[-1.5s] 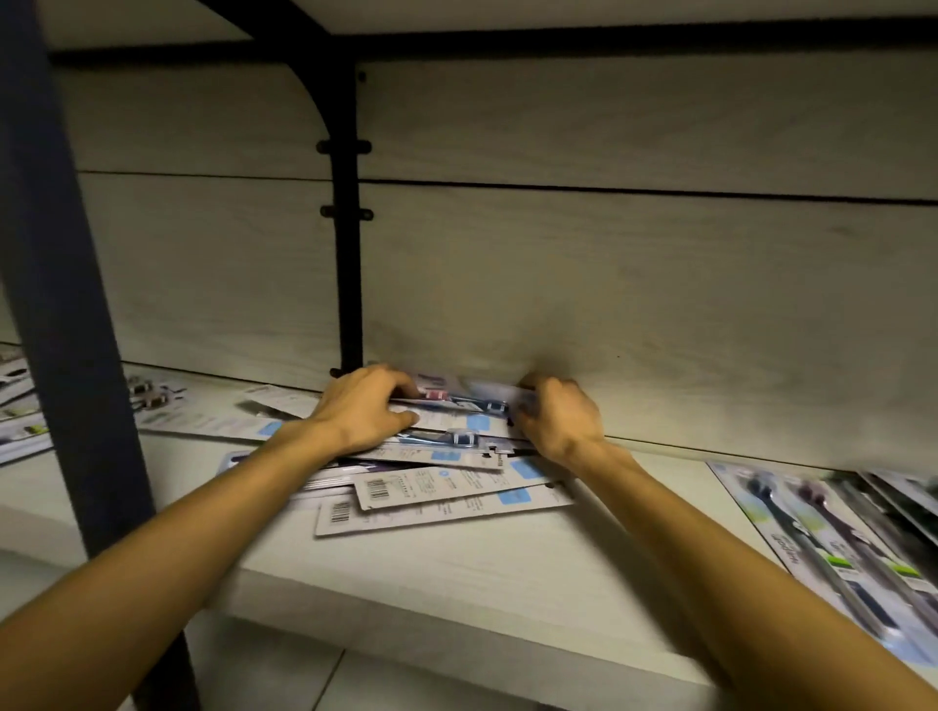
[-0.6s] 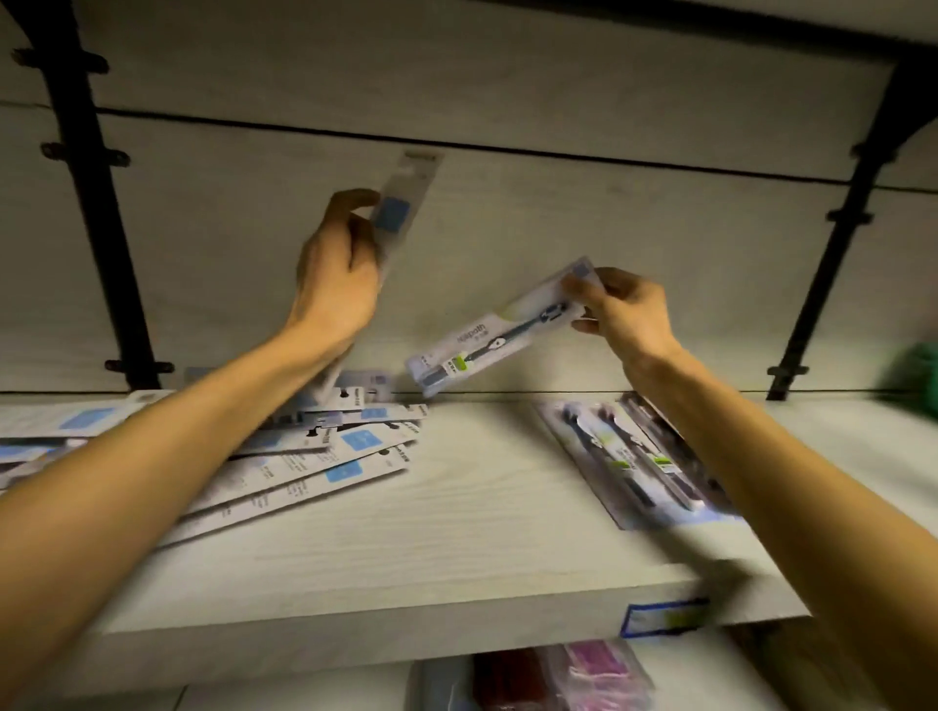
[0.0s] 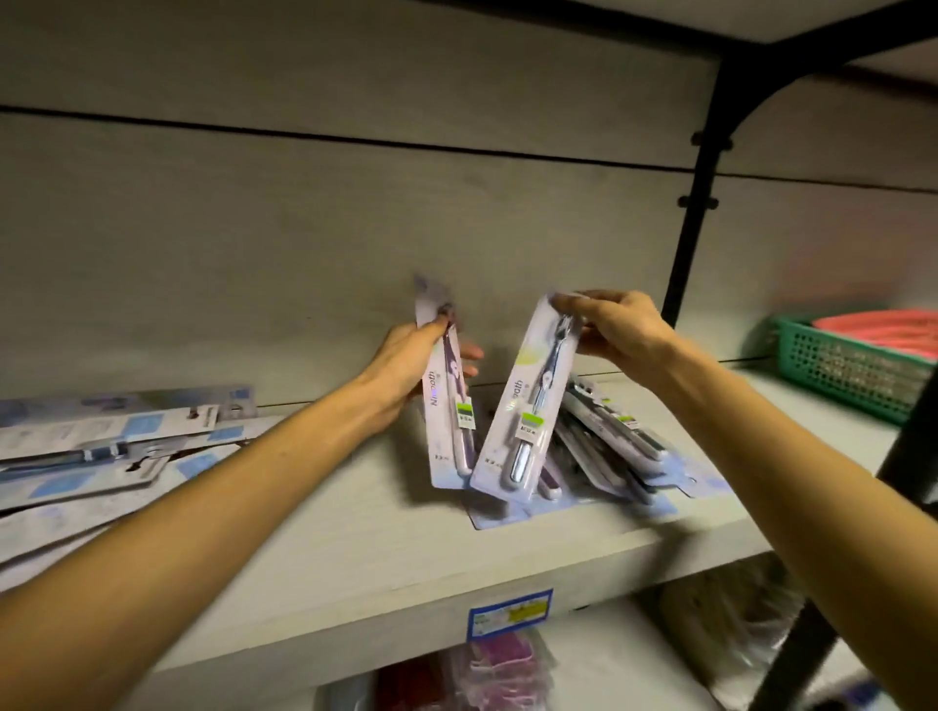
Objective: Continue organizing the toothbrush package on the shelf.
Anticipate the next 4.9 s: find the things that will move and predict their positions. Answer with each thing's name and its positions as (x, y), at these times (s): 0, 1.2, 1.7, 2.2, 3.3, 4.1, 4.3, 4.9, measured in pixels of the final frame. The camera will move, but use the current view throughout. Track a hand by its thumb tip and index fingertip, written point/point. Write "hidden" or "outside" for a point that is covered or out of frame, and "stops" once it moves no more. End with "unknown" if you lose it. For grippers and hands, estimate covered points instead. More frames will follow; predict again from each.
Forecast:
purple toothbrush pack: (446, 388) (392, 433) (502, 466) (514, 465) stops
blue toothbrush pack: (531, 399) (461, 468) (455, 468) (455, 468) hidden hidden hidden hidden
green toothbrush pack: hidden hidden (133, 436) (133, 436) (58, 437) (53, 376) (38, 323) (52, 308)
blue toothbrush pack: hidden hidden (152, 452) (152, 452) (159, 444) (186, 402) (247, 373) (403, 360)
left hand: (455, 315)/(466, 336) (376, 368)/(375, 347) (481, 408)/(463, 387) (498, 404)/(481, 409) (168, 433)/(157, 422) (165, 341)/(164, 317) (111, 280)/(98, 263) (103, 208)/(171, 210)
right hand: (553, 304)/(556, 306) (449, 431)/(443, 440) (541, 423)/(542, 431) (555, 422)/(553, 429) (284, 424)/(272, 416) (335, 345)/(337, 359) (370, 299)/(364, 309) (468, 261)/(468, 266)

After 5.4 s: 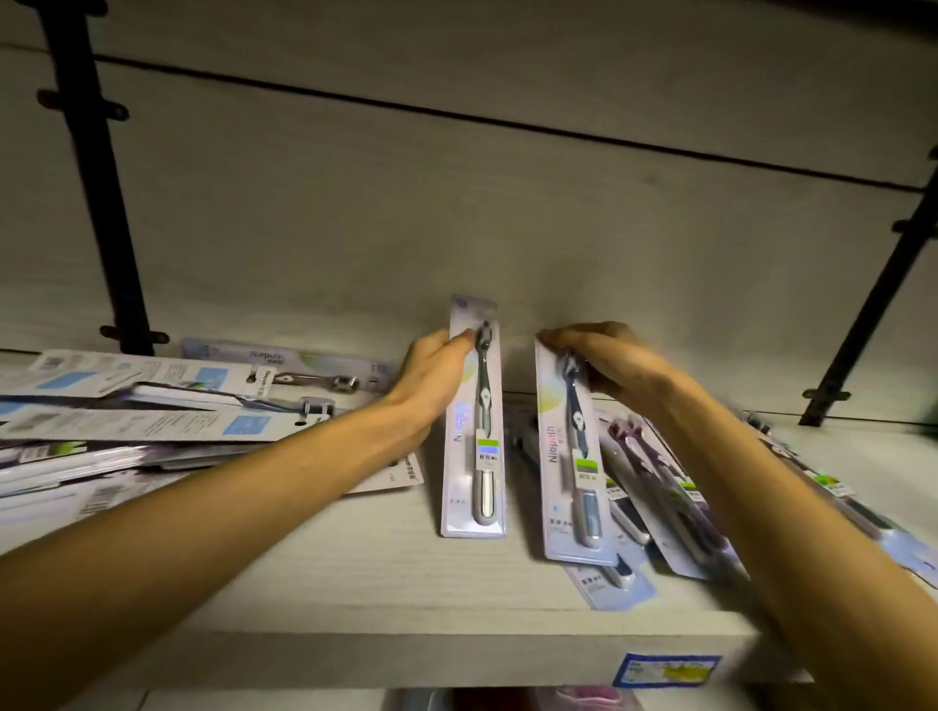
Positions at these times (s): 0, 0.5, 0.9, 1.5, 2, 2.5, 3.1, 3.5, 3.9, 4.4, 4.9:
green toothbrush pack: (475, 418) (497, 447) (656, 454) (754, 480) (757, 494) (757, 494) (757, 494) (757, 494) (757, 494) hidden hidden
blue toothbrush pack: (573, 447) (595, 501) stops
blue toothbrush pack: hidden hidden hidden hidden hidden hidden (157, 416) (235, 329) (472, 278) (613, 475) (559, 512)
green toothbrush pack: hidden hidden hidden hidden hidden (297, 446) (328, 430) (435, 393) (595, 352) (696, 388) (741, 458)
left hand: (472, 333)/(489, 343) (493, 356)/(497, 328) (620, 359)/(641, 352) (713, 434)/(695, 426) (577, 372)/(562, 355) (326, 395)/(314, 373) (257, 367)/(259, 384) (309, 260)/(318, 273) (468, 200)/(478, 220) (562, 378)/(563, 338) (556, 403)/(562, 397)
right hand: (542, 338)/(541, 347) (562, 341)/(569, 368) (712, 348)/(700, 356) (740, 418)/(732, 412) (614, 378)/(604, 358) (377, 431)/(376, 376) (414, 400)/(405, 403) (515, 375)/(504, 379) (665, 371)/(643, 359) (764, 431)/(758, 410) (775, 458)/(768, 438)

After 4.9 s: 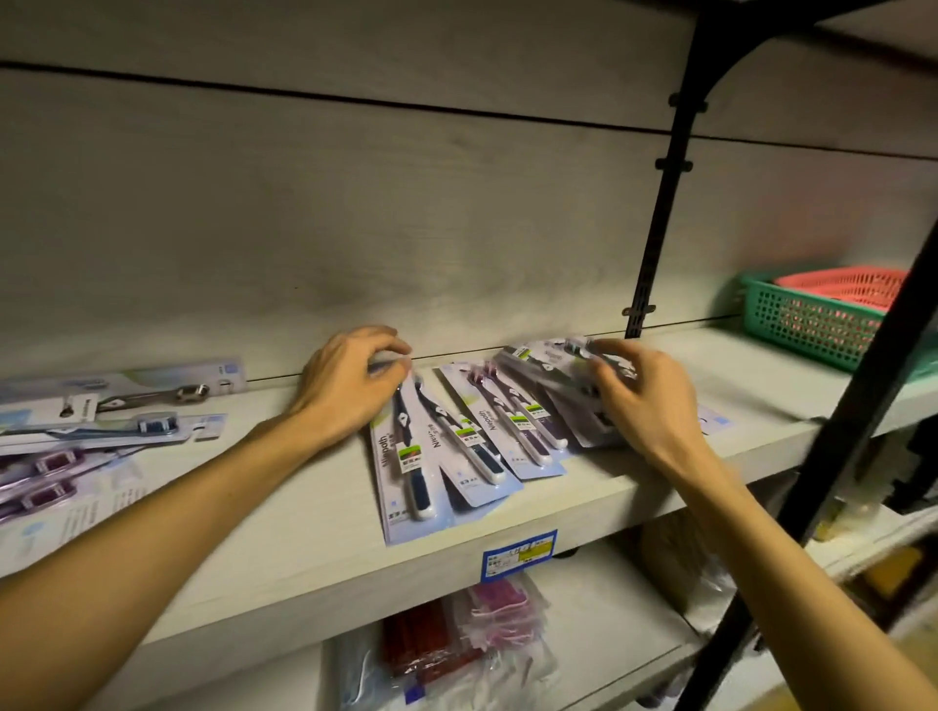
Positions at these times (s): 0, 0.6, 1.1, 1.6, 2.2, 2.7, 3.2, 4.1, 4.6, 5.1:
blue toothbrush pack: (406, 454) (397, 467) (384, 459) stops
green toothbrush pack: (564, 374) (561, 379) (565, 390) (567, 399) stops
purple toothbrush pack: hidden hidden hidden outside outside outside (236, 304) (465, 365) (476, 397) (498, 413)
purple toothbrush pack: (86, 523) (86, 523) (86, 523) (41, 539) (111, 456) (257, 408) (469, 361) (532, 397) (529, 415) (542, 420)
left hand: (410, 363)/(415, 356) (424, 380)/(417, 361) (301, 363)/(291, 349) (38, 468)/(33, 440) outside outside (294, 278)/(270, 290) (451, 321)/(443, 289) (475, 343)/(462, 345) (481, 360)/(450, 343)
right hand: (585, 367)/(584, 353) (588, 392)/(605, 401) (426, 372)/(426, 356) (199, 504)/(204, 443) (251, 387)/(255, 392) (341, 318)/(336, 330) (496, 259)/(494, 275) (506, 326)/(503, 339) (506, 332)/(509, 344) (483, 351)/(487, 359)

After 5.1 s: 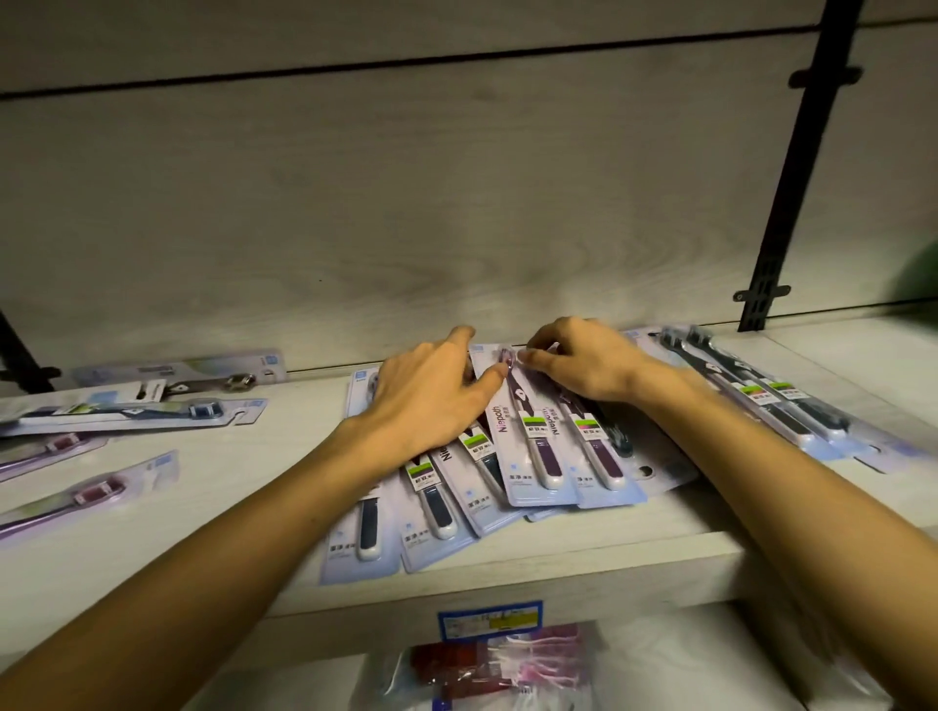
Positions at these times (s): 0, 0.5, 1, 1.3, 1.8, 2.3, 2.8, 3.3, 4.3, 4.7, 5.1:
purple toothbrush pack: (37, 452) (37, 452) (37, 452) (33, 474) (55, 475) (105, 467) (104, 403) (182, 390) (528, 403) (551, 415) hidden
purple toothbrush pack: (66, 501) (66, 501) (66, 501) outside (10, 515) (102, 506) (173, 481) (235, 446) (574, 407) (565, 417) hidden
left hand: (505, 362)/(479, 339) (306, 382)/(300, 356) (36, 439)/(34, 417) (44, 459)/(47, 440) (64, 466)/(63, 450) (74, 492)/(86, 472) (22, 421)/(44, 401) (143, 404)/(135, 346) (529, 326)/(489, 339) (514, 320)/(479, 332) (350, 326)/(346, 328)
right hand: (519, 349)/(529, 357) (380, 364)/(392, 342) (68, 500)/(110, 437) (44, 521)/(76, 498) (110, 478)/(126, 461) (191, 481)/(203, 456) (260, 469)/(257, 442) (304, 459)/(309, 404) (581, 391)/(600, 404) (596, 335)/(586, 359) (415, 335)/(411, 344)

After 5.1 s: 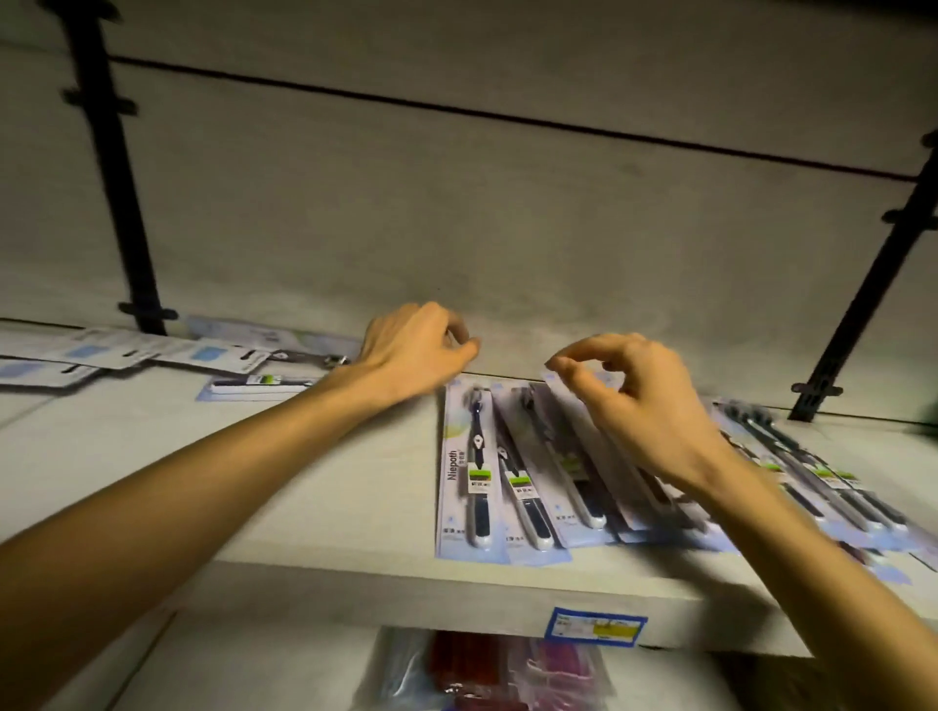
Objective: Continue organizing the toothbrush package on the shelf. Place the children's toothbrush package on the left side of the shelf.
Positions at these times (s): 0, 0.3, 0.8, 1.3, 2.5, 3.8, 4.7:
brown toothbrush pack: (276, 344) (276, 344) (276, 344) (286, 347) (320, 274) (298, 350) (327, 296)
blue toothbrush pack: (278, 387) (278, 387) (317, 387) (329, 386) (464, 384) (485, 442) (485, 442)
dark gray toothbrush pack: (191, 353) (191, 353) (191, 353) (191, 353) hidden (181, 366) (211, 298)
left hand: (469, 336)/(457, 336) (314, 334)/(313, 327) (294, 347)/(302, 317) (302, 340)/(305, 330) (306, 223)/(283, 189) (200, 385)/(201, 348) (107, 222)/(140, 228)
right hand: (558, 359)/(546, 366) (400, 362)/(403, 349) (366, 391)/(377, 372) (375, 391)/(380, 370) (503, 403)/(530, 398) (303, 387)/(331, 351) (323, 366)/(359, 319)

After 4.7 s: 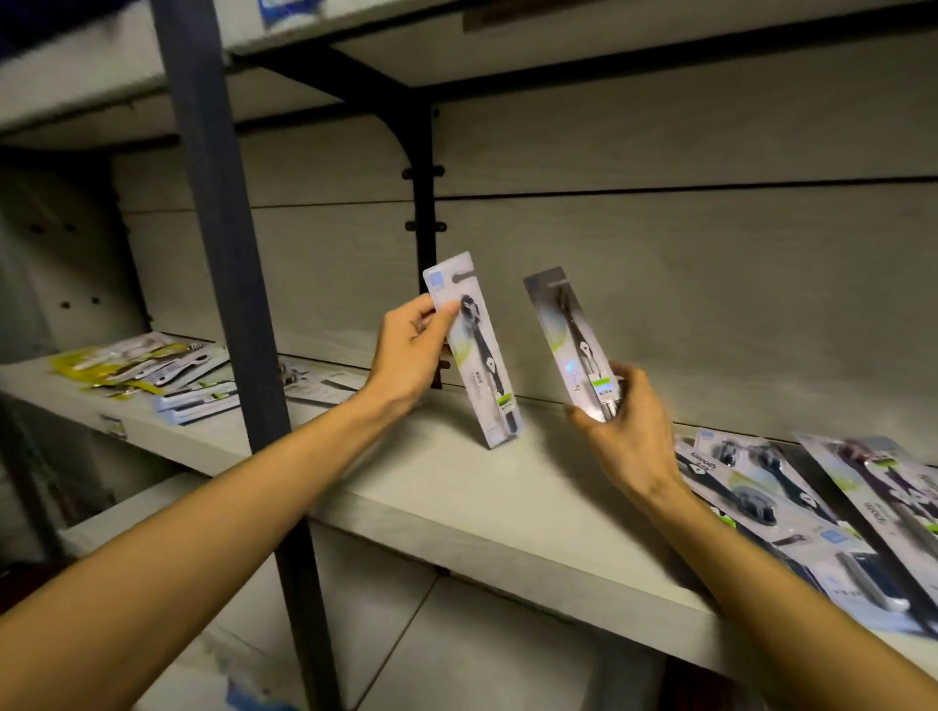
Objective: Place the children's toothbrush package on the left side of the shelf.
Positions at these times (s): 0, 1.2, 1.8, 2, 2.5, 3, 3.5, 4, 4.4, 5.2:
brown toothbrush pack: (577, 352) (145, 389) (240, 375) (229, 380) (233, 386) stops
dark gray toothbrush pack: (472, 352) (110, 495) (194, 421) (199, 410) (193, 421) (382, 467) (679, 467) (756, 482) stops
green toothbrush pack: (376, 385) (376, 385) (376, 385) (376, 385) (376, 385) (376, 385) (376, 385) (376, 385) (376, 385) (406, 382)
brown toothbrush pack: (345, 396) (345, 396) (345, 396) (345, 396) (345, 396) (345, 396) (345, 396) (345, 396) (345, 396) (378, 398)
left hand: (451, 306)/(466, 308) (36, 420)/(53, 428) (151, 355)/(154, 364) (154, 345)/(159, 354) (112, 358)/(131, 363) (187, 401)/(224, 419) (529, 486)/(530, 465) (496, 419)/(486, 396) (405, 418)/(381, 376) (409, 394)/(411, 384)
right hand: (574, 409)/(603, 371) (113, 448)/(140, 427) (227, 385)/(265, 390) (230, 368)/(262, 380) (129, 456)/(156, 444) (220, 613)/(273, 544) (651, 510)/(694, 481) (583, 462)/(592, 415) (476, 431)/(483, 385) (466, 384)/(474, 402)

